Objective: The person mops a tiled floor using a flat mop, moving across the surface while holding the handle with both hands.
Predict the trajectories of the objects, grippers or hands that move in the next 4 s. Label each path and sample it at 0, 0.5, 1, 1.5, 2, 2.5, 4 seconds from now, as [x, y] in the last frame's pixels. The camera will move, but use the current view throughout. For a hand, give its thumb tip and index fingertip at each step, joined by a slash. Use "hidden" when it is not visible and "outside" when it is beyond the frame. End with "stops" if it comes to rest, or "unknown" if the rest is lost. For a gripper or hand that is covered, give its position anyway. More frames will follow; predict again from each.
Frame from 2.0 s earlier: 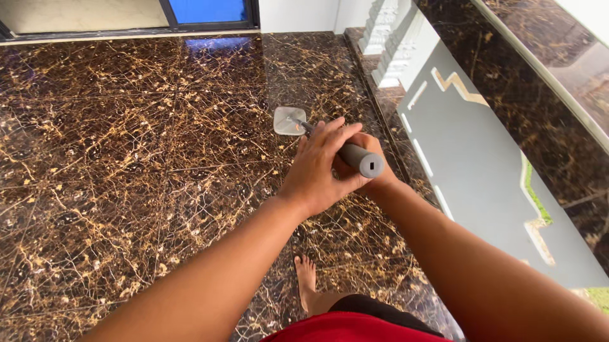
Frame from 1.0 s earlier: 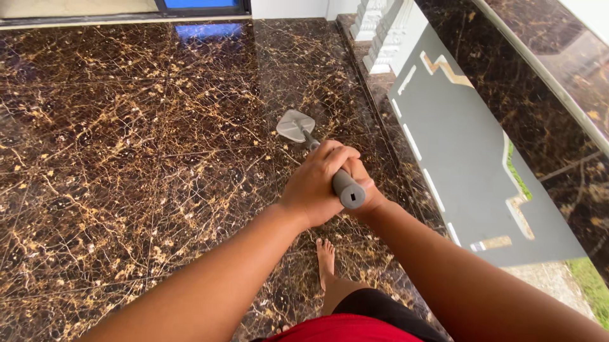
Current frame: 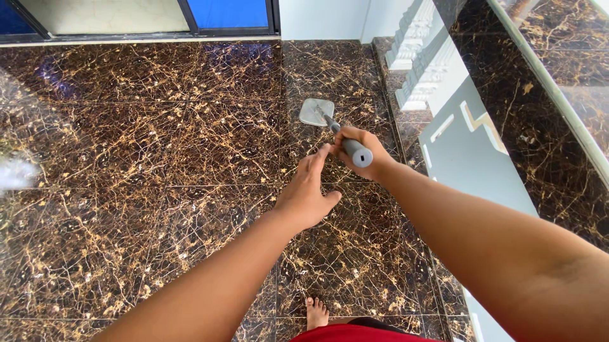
grey flat mop: [349, 146] [345, 184] [279, 263] [302, 252] [360, 192] [389, 144] [413, 336]
left hand: [339, 195]/[323, 143] [350, 215]/[343, 153] [302, 292]/[277, 234] [323, 273]/[309, 222] [390, 213]/[360, 154] [422, 162]/[393, 109] outside/[425, 317]
right hand: [338, 156]/[338, 146] [328, 192]/[327, 177] [257, 271]/[264, 242] [277, 259]/[279, 232] [337, 204]/[333, 180] [373, 159]/[368, 137] [362, 323]/[368, 308]

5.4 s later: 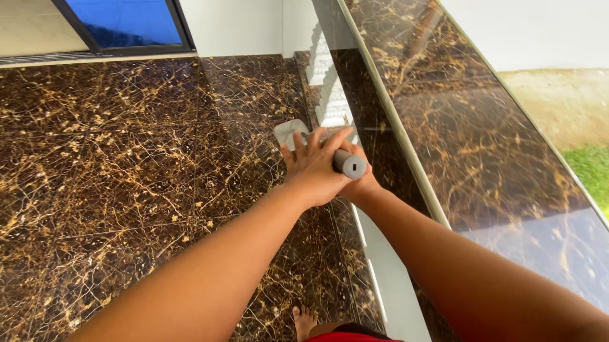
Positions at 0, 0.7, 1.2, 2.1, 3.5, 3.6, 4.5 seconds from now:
grey flat mop: [344, 161] [314, 159] [316, 217] [267, 309] outside outside [251, 337]
left hand: [362, 171]/[350, 129] [336, 166]/[321, 146] [335, 229]/[322, 196] [287, 329]/[270, 296] outside outside outside/[255, 330]
right hand: [312, 174]/[314, 150] [294, 168]/[298, 150] [288, 214]/[295, 194] [234, 308]/[243, 287] outside outside [242, 326]/[244, 297]

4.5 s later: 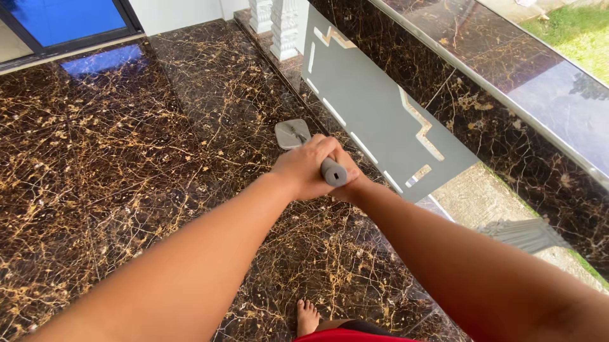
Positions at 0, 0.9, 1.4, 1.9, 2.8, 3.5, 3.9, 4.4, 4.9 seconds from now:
grey flat mop: [328, 168] [303, 247] [284, 268] [280, 268] [294, 208] [268, 261] [269, 286] [259, 227] [256, 204]
left hand: [355, 178]/[333, 153] [321, 266]/[298, 233] [292, 293]/[269, 261] [276, 283]/[270, 254] [300, 214]/[307, 199] [269, 267]/[268, 258] [254, 324]/[232, 307] [251, 229]/[246, 227] [268, 212]/[262, 191]
right hand: [312, 178]/[307, 157] [285, 248]/[287, 231] [251, 263]/[258, 247] [254, 267]/[257, 241] [282, 220]/[272, 205] [255, 261]/[253, 252] [239, 290]/[237, 270] [242, 235]/[240, 218] [246, 205]/[244, 192]

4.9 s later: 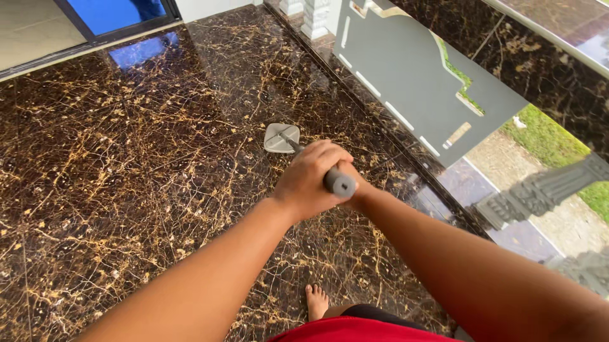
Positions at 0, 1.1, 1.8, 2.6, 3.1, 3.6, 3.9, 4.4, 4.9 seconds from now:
grey flat mop: [334, 179] [294, 254] [292, 242] [294, 148] [272, 210] [276, 272] [286, 285] [265, 278] [282, 213]
left hand: [355, 185]/[349, 164] [313, 266]/[296, 266] [308, 249]/[284, 257] [318, 150]/[300, 150] [300, 217]/[283, 217] [288, 319]/[257, 320] outside [279, 288]/[261, 293] [303, 224]/[279, 217]
right hand: [316, 181]/[314, 168] [272, 234]/[273, 217] [280, 220]/[278, 213] [275, 156]/[272, 143] [255, 207]/[253, 194] [262, 253]/[264, 239] [265, 265]/[267, 256] [257, 266]/[262, 259] [270, 205]/[269, 197]

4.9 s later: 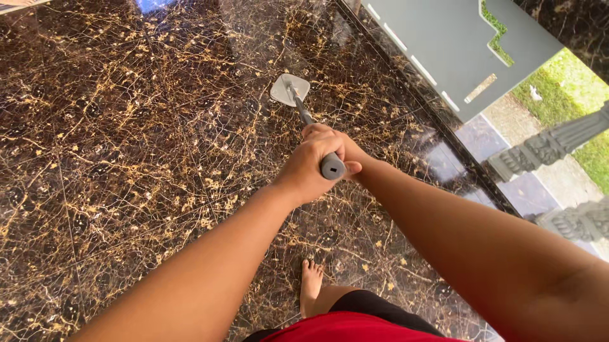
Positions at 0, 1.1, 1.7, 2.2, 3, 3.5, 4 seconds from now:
grey flat mop: [328, 161] [371, 236] [363, 262] [337, 218] [316, 154] [375, 255] [465, 336]
left hand: [359, 169]/[333, 162] [413, 270]/[386, 274] [412, 304]/[371, 312] [364, 226]/[344, 231] [349, 170]/[330, 136] [434, 295]/[413, 266] outside
right hand: [309, 157]/[308, 148] [340, 212]/[340, 205] [340, 227]/[339, 221] [322, 194]/[317, 191] [291, 159]/[297, 136] [334, 234]/[355, 212] [387, 285]/[413, 257]

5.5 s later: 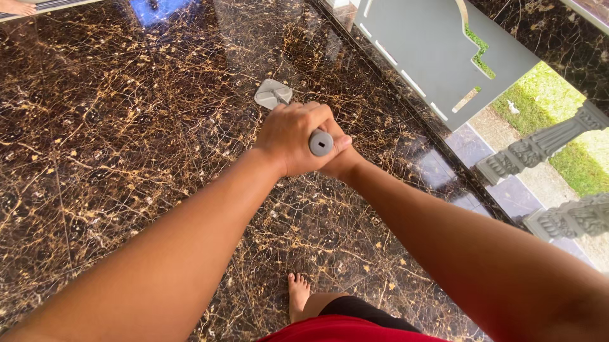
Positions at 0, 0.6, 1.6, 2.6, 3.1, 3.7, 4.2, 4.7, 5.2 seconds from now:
grey flat mop: [317, 140] [280, 222] [304, 176] [316, 152] [314, 263] [296, 254] [313, 181] [327, 157] [314, 239]
left hand: [349, 143]/[324, 132] [310, 248]/[281, 206] [317, 204]/[312, 144] [349, 179]/[333, 135] outside/[312, 257] [334, 293]/[317, 235] [345, 202]/[330, 160] [360, 162]/[342, 142] [346, 254]/[317, 242]
right hand: [295, 156]/[298, 130] [246, 224]/[248, 200] [281, 190]/[282, 168] [301, 161]/[301, 144] [286, 261]/[298, 224] [269, 262]/[278, 231] [297, 196]/[290, 174] [311, 173]/[304, 158] [286, 242]/[289, 227]

